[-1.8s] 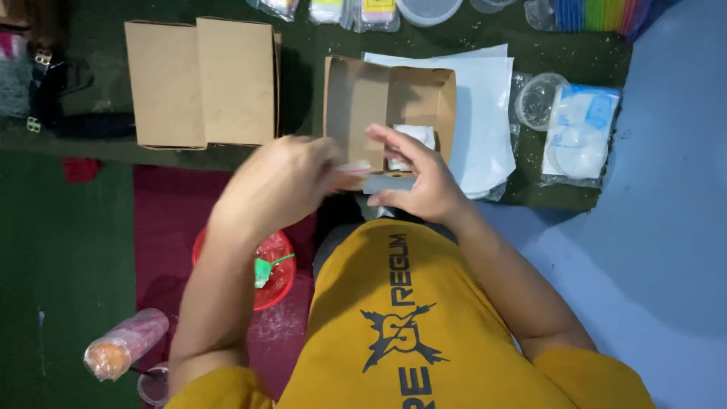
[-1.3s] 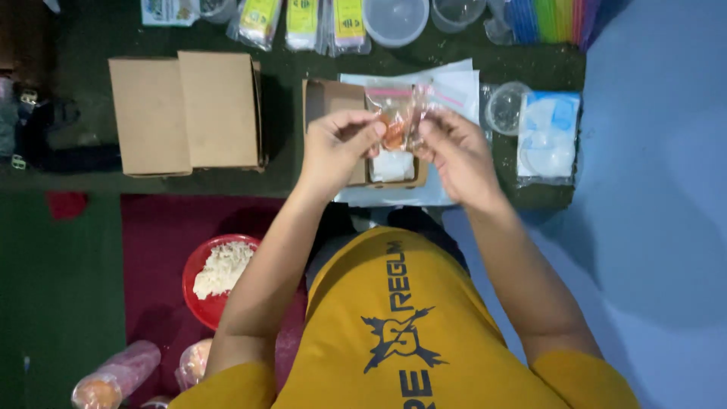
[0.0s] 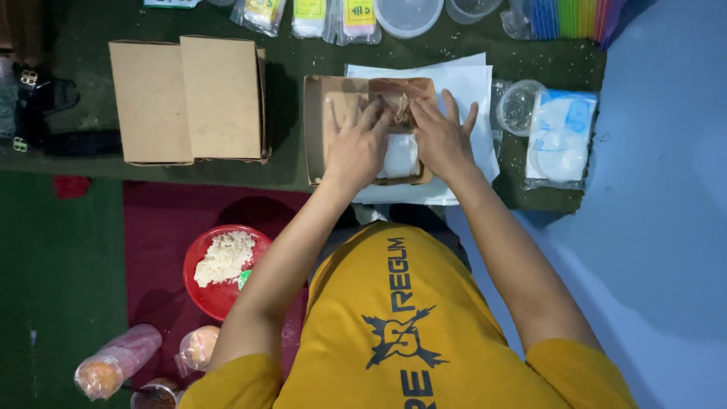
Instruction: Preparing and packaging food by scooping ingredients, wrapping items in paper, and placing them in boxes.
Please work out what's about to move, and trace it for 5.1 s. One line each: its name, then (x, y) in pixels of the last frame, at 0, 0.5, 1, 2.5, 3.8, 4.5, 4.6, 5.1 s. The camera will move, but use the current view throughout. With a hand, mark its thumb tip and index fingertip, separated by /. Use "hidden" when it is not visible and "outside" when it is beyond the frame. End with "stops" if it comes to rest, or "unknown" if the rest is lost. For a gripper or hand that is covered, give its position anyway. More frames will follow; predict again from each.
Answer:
brown cardboard meal box: (370, 130) (372, 129) (402, 124) (333, 127) (273, 101) (255, 97) stops
left hand: (383, 136)/(390, 113) (326, 160)/(304, 137) (432, 179)/(431, 145) (270, 148)/(269, 124) (308, 150)/(273, 103) (305, 147)/(266, 118) (299, 147)/(266, 128) (162, 133)/(150, 128)
right hand: (413, 125)/(413, 107) (434, 147)/(442, 127) (434, 152)/(437, 133) (355, 154)/(368, 122) (395, 169)/(413, 133) (396, 164)/(417, 128) (387, 158)/(407, 121) (290, 134)/(296, 103)

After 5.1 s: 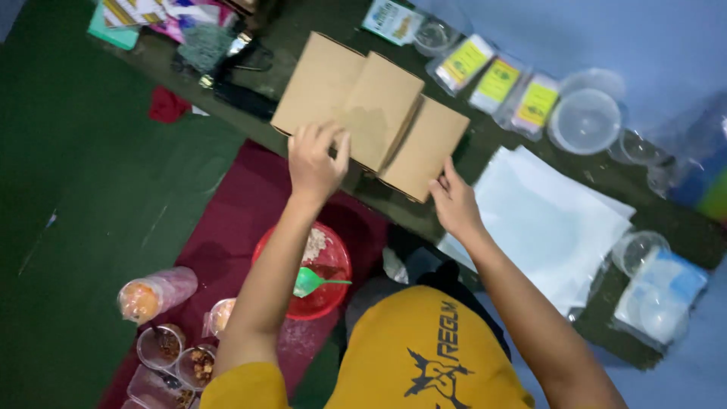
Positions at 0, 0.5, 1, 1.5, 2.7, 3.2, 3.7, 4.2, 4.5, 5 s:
brown cardboard meal box: hidden outside (266, 4) (469, 180) (459, 174) (450, 172) stops
clear plastic cup: (641, 253) (641, 253) (641, 253) (641, 253) (641, 253) (641, 253) (641, 253) (657, 254) (585, 247) (576, 247)
left hand: (348, 138)/(343, 131) (273, 4)/outside (285, 14)/outside (467, 245)/(436, 192) (415, 181)/(412, 170) (399, 182)/(392, 171) (438, 224)/(417, 204) (475, 243)/(476, 227) (488, 267)/(495, 254) (486, 267)/(490, 256)
right hand: (434, 183)/(448, 159) (420, 174)/(447, 139) (423, 178)/(440, 149) (480, 217)/(491, 202) (500, 220)/(503, 205) (574, 246)/(591, 238) (627, 283)/(655, 281) (639, 266)/(644, 281) (572, 263)/(577, 262) (650, 309)/(655, 306)

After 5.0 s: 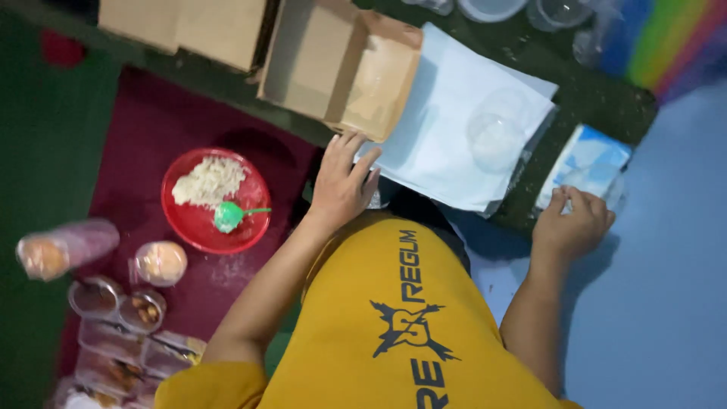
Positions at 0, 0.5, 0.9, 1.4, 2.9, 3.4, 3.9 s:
clear plastic cup: (571, 193) (331, 114) (179, 204) (151, 232) (186, 262) (215, 270) (205, 273)
left hand: (376, 165)/(377, 151) (290, 210)/(256, 191) (209, 276)/(168, 274) (139, 355)/(103, 360) (299, 272)/(300, 268) unknown
right hand: (561, 190)/(564, 186) (331, 153)/(329, 151) (186, 229)/(182, 231) (160, 252)/(156, 253) (201, 275)/(195, 278) (228, 280)/(216, 285) (218, 281)/(206, 285)

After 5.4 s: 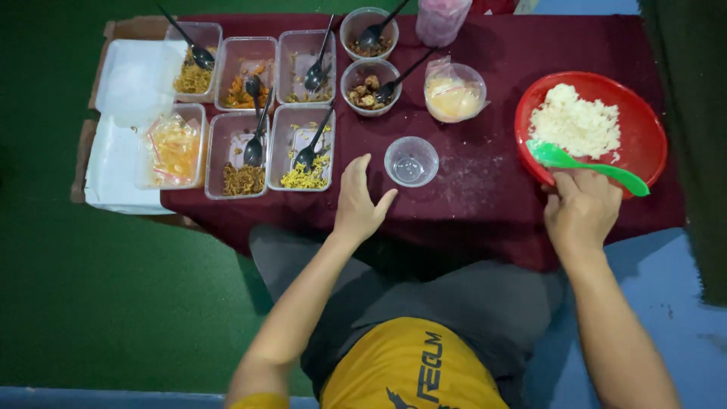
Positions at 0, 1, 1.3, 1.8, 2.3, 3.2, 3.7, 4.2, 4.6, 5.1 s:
red bowl of rice: (591, 134) (520, 166) (520, 166) (520, 166) (520, 166) (530, 160) stops
green plastic rice scoop: (562, 159) (562, 159) (496, 195) (525, 169) (519, 168) (542, 160) (524, 147) (488, 152) (502, 144) (490, 158)
left hand: (393, 191)/(367, 157) (400, 191)/(368, 153) (427, 194)/(392, 133) (427, 188)/(395, 136) (463, 189)/(456, 185) (471, 189)/(461, 193) (464, 179)/(461, 180) (472, 184)/(456, 148) (474, 180)/(455, 143) (475, 180)/(457, 142)
right hand: (554, 193)/(555, 185) (532, 198)/(543, 169) (526, 197)/(545, 196) (555, 183)/(558, 170) (547, 186)/(553, 172) (566, 183)/(571, 167) (547, 165)/(553, 151) (520, 186)/(513, 166) (539, 174)/(526, 154) (517, 190)/(513, 165)

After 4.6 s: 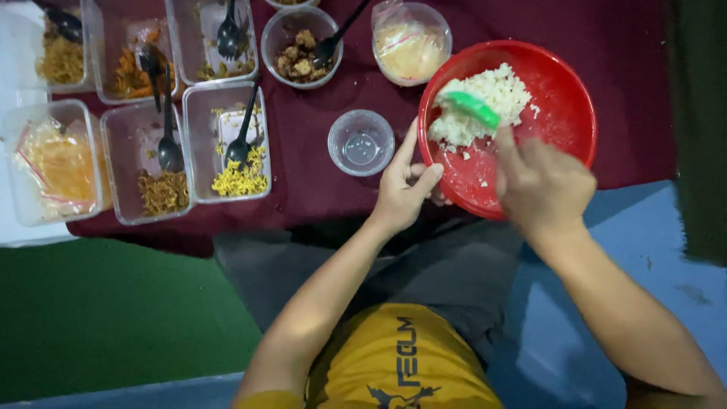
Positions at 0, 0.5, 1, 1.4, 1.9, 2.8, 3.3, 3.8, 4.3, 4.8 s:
green plastic rice scoop: (473, 108) (459, 124) (472, 143) (481, 152) (484, 167) (484, 167) (487, 164) (497, 152) (489, 169) (485, 172)
left hand: (440, 167)/(415, 117) (442, 168)/(416, 116) (443, 169)/(421, 122) (443, 172)/(418, 121) (444, 171)/(420, 124) (454, 193)/(446, 176) (471, 179)/(460, 174) (471, 169)/(473, 155) (471, 207)/(456, 182) (470, 177)/(464, 179)
right hand: (518, 152)/(502, 128) (492, 168)/(486, 138) (493, 173)/(491, 163) (511, 176)/(508, 160) (513, 187)/(506, 174) (519, 184)/(508, 177) (523, 179)/(509, 187) (535, 174)/(523, 164) (523, 193)/(516, 174) (519, 185)/(507, 187)

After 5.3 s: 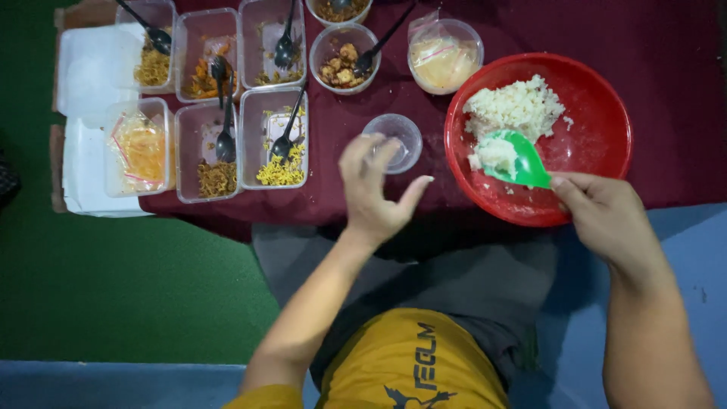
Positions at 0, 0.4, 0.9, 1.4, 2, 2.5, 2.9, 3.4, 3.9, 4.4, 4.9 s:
green plastic rice scoop: (518, 160) (490, 141) (394, 147) (412, 130) (414, 139) (415, 135) (410, 135) (403, 135) (404, 141) stops
left hand: (429, 177)/(397, 145) (418, 179)/(358, 109) (411, 185)/(367, 108) (405, 180)/(370, 113) (356, 139)/(368, 148) (382, 145)/(381, 142) (360, 141)/(366, 122) (411, 186)/(377, 113) stops
right hand: (557, 179)/(546, 172) (529, 164)/(518, 156) (430, 178)/(419, 158) (448, 169)/(438, 151) (447, 175)/(441, 152) (446, 173)/(444, 150) (439, 172)/(436, 152) (438, 169)/(427, 160) (436, 175)/(428, 162) stops

